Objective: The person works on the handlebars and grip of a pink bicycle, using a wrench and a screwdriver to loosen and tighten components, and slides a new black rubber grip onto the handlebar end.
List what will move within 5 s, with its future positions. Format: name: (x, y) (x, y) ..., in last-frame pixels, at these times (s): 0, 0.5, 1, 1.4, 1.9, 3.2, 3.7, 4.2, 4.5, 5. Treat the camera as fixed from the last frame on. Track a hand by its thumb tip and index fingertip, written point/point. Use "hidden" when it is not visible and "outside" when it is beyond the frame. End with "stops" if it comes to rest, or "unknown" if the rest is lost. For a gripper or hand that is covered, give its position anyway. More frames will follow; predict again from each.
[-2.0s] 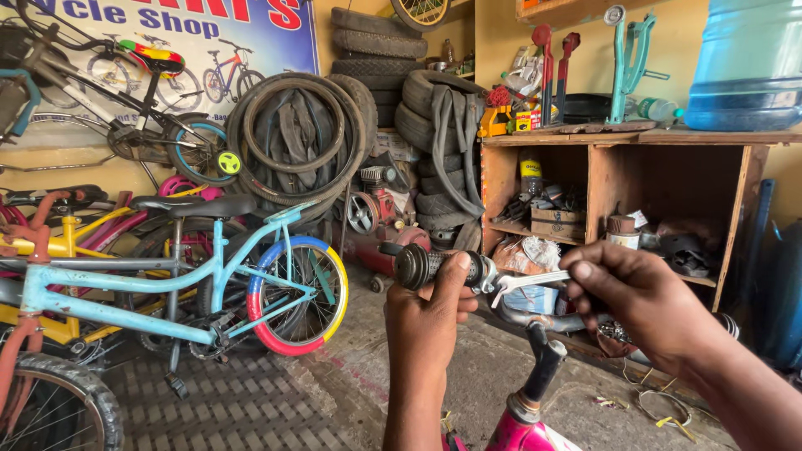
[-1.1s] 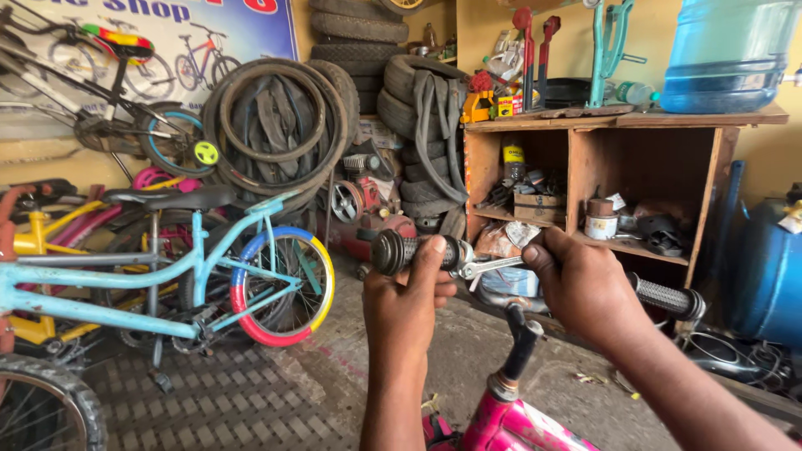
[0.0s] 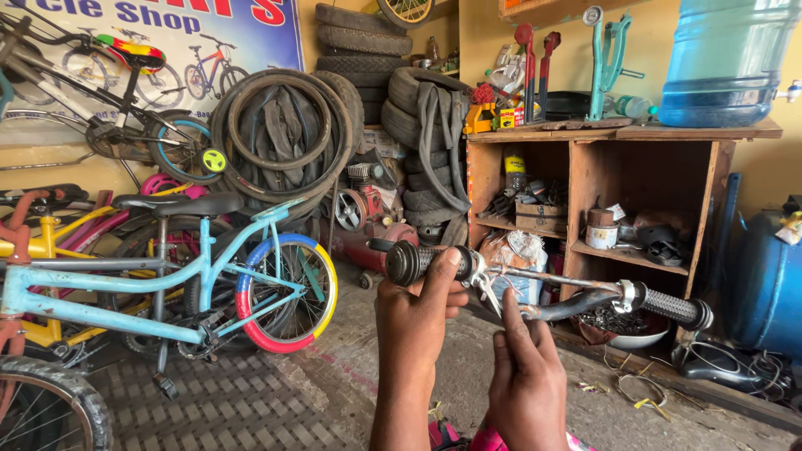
small silver wrench: (491, 298) (484, 307) (469, 306) (496, 259) (514, 322) (471, 297) (469, 299) (483, 321) (492, 335) (515, 315)
pink bicycle: (486, 438) (446, 435) (443, 434) (507, 427) (508, 442) (509, 439) (507, 434) (512, 447) (513, 441) outside
left hand: (451, 254)/(453, 256) (442, 252)/(450, 256) (445, 264)/(450, 258) (452, 268)/(454, 257) (449, 262)/(450, 259) (430, 287)/(444, 226) (432, 283)/(424, 272) (433, 269)/(430, 279) (445, 270)/(443, 282) (483, 279)/(488, 280)
right hand: (500, 337)/(509, 291) (475, 368)/(497, 309) (446, 368)/(441, 337) (501, 200)/(521, 234) (545, 306)/(540, 339) (495, 303)/(493, 307) (485, 302)/(486, 306) (357, 391)/(354, 371) (503, 360)/(495, 363) (528, 325)/(514, 337)

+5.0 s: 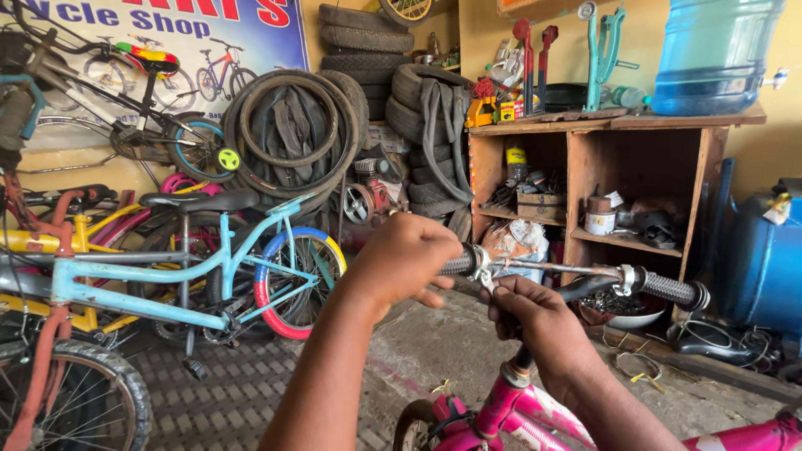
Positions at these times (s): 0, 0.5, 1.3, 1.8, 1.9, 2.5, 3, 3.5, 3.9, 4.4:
small silver wrench: (489, 283) (471, 315) (464, 277) (463, 276) (459, 279) (450, 284) (456, 279) (448, 282) (457, 276) (453, 281)
pink bicycle: (504, 397) (482, 400) (478, 397) (459, 415) (469, 404) (454, 428) (473, 399) (458, 419) (468, 399) (469, 398)
left hand: (455, 249)/(461, 251) (426, 242)/(443, 236) (411, 243)/(426, 241) (405, 245)/(420, 240) (408, 246)/(424, 244) (408, 246)/(426, 248) (403, 246)/(422, 246) stops
right hand: (500, 292)/(488, 302) (478, 287)/(467, 297) (473, 281)/(470, 304) (466, 283)/(446, 297) (466, 282)/(451, 300) (455, 284)/(439, 292) (464, 283)/(461, 307) (450, 286)/(438, 296) (463, 283)/(450, 304) (458, 282)/(444, 301)

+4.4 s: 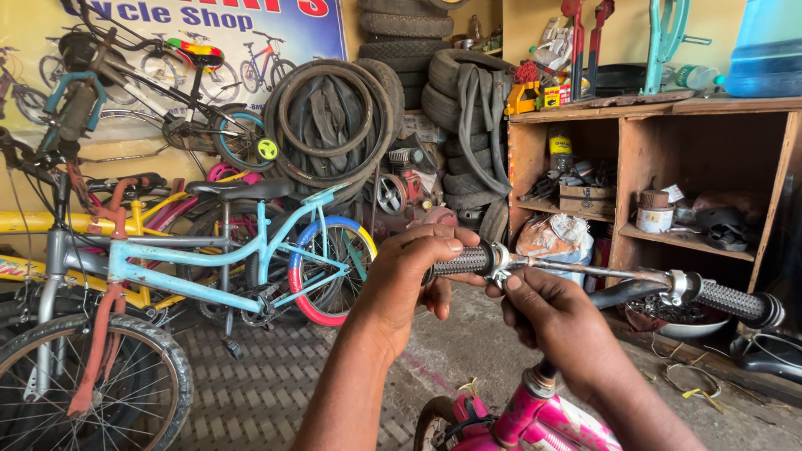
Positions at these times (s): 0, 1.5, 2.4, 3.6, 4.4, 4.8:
pink bicycle: (525, 406) (513, 426) (524, 412) (516, 415) stops
right hand: (509, 281)/(494, 300) (507, 278)/(493, 294) (523, 288)/(519, 270) (528, 284)/(521, 266) (515, 273)/(529, 273) (509, 269)/(528, 293)

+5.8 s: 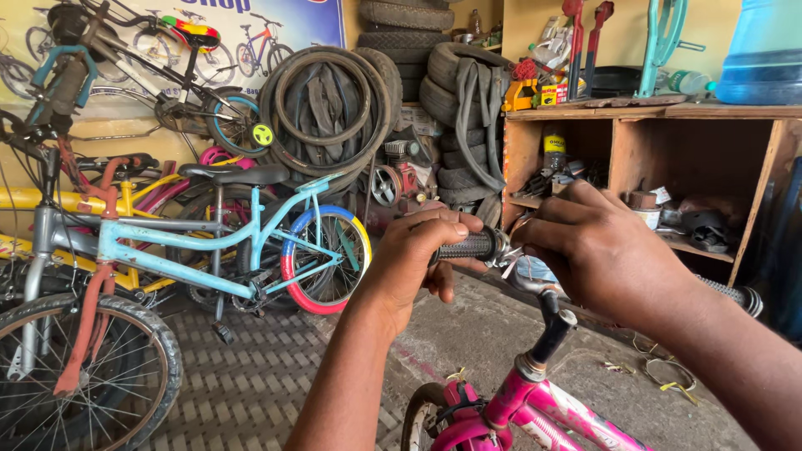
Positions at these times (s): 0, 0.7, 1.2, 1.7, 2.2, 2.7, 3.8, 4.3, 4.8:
small silver wrench: (513, 253) (512, 265) (488, 277) (531, 261) (515, 262) (508, 274) (516, 264) (515, 268) (518, 280)
pink bicycle: (515, 392) (520, 395) (561, 412) (519, 400) (517, 400) (522, 396) (518, 398) (519, 402) (511, 405)
right hand: (538, 262)/(518, 238) (528, 262)/(548, 256) (479, 277)/(456, 292) (550, 268)/(549, 258) (534, 270)/(535, 254) (520, 280)/(504, 303) (532, 260)/(546, 260) (530, 269)/(531, 286) (518, 287)/(500, 297)

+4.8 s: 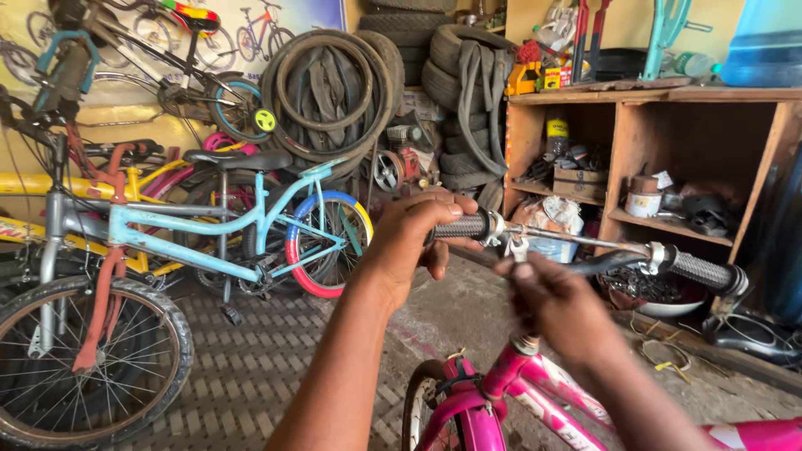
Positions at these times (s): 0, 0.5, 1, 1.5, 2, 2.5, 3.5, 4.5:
small silver wrench: (519, 253) (508, 233) (503, 240) (515, 246) (679, 224) (669, 237) (602, 215) (693, 219)
pink bicycle: (510, 367) (511, 363) (513, 364) (521, 375) (513, 366) (508, 353) (499, 322) (545, 340)
left hand: (451, 206)/(468, 206) (455, 205)/(473, 205) (455, 204)/(470, 207) (458, 207)/(472, 199) (492, 267)/(483, 266) (406, 210)/(393, 189) (420, 153)/(425, 158) outside
right hand: (518, 260)/(501, 269) (524, 241)/(514, 219) (511, 237)/(536, 228) (530, 246)/(536, 240) (692, 234)/(691, 236) (683, 244)/(691, 252) (610, 227)/(611, 229) (706, 235)/(710, 237)

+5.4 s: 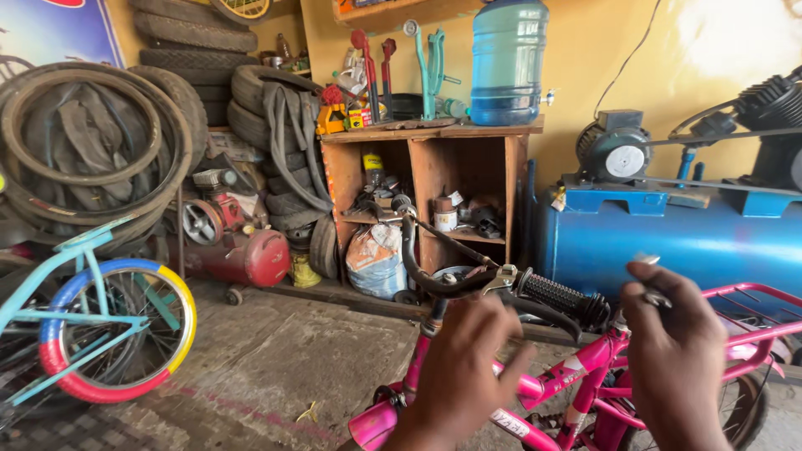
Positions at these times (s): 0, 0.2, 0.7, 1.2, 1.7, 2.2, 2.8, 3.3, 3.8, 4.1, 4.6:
small silver wrench: (653, 288) (655, 358) (522, 350) (420, 274) hidden hidden hidden hidden (434, 316) (436, 331) (407, 315)
pink bicycle: (539, 386) (524, 387) (484, 379) (503, 375) (482, 365) (479, 364) (478, 363) (491, 369) (491, 369) (486, 367) (478, 363)
left hand: (537, 358)/(518, 320) (513, 305)/(503, 248) (458, 295)/(466, 267) (405, 276)/(419, 252) (397, 278)/(419, 248) (395, 278)/(419, 247) (394, 301)/(420, 246) (405, 311)/(399, 273) (402, 309)/(391, 281) (419, 285)/(418, 238) (405, 278)/(419, 246)
right hand: (629, 290)/(629, 276) (627, 330)/(617, 331) (509, 337)/(499, 330) (434, 285)/(423, 276) (415, 289)/(411, 282) (414, 285)/(410, 277) (428, 273)/(424, 277) (420, 308)/(411, 335) (448, 316)/(433, 317) (418, 326)/(423, 303) (396, 326)/(413, 294)

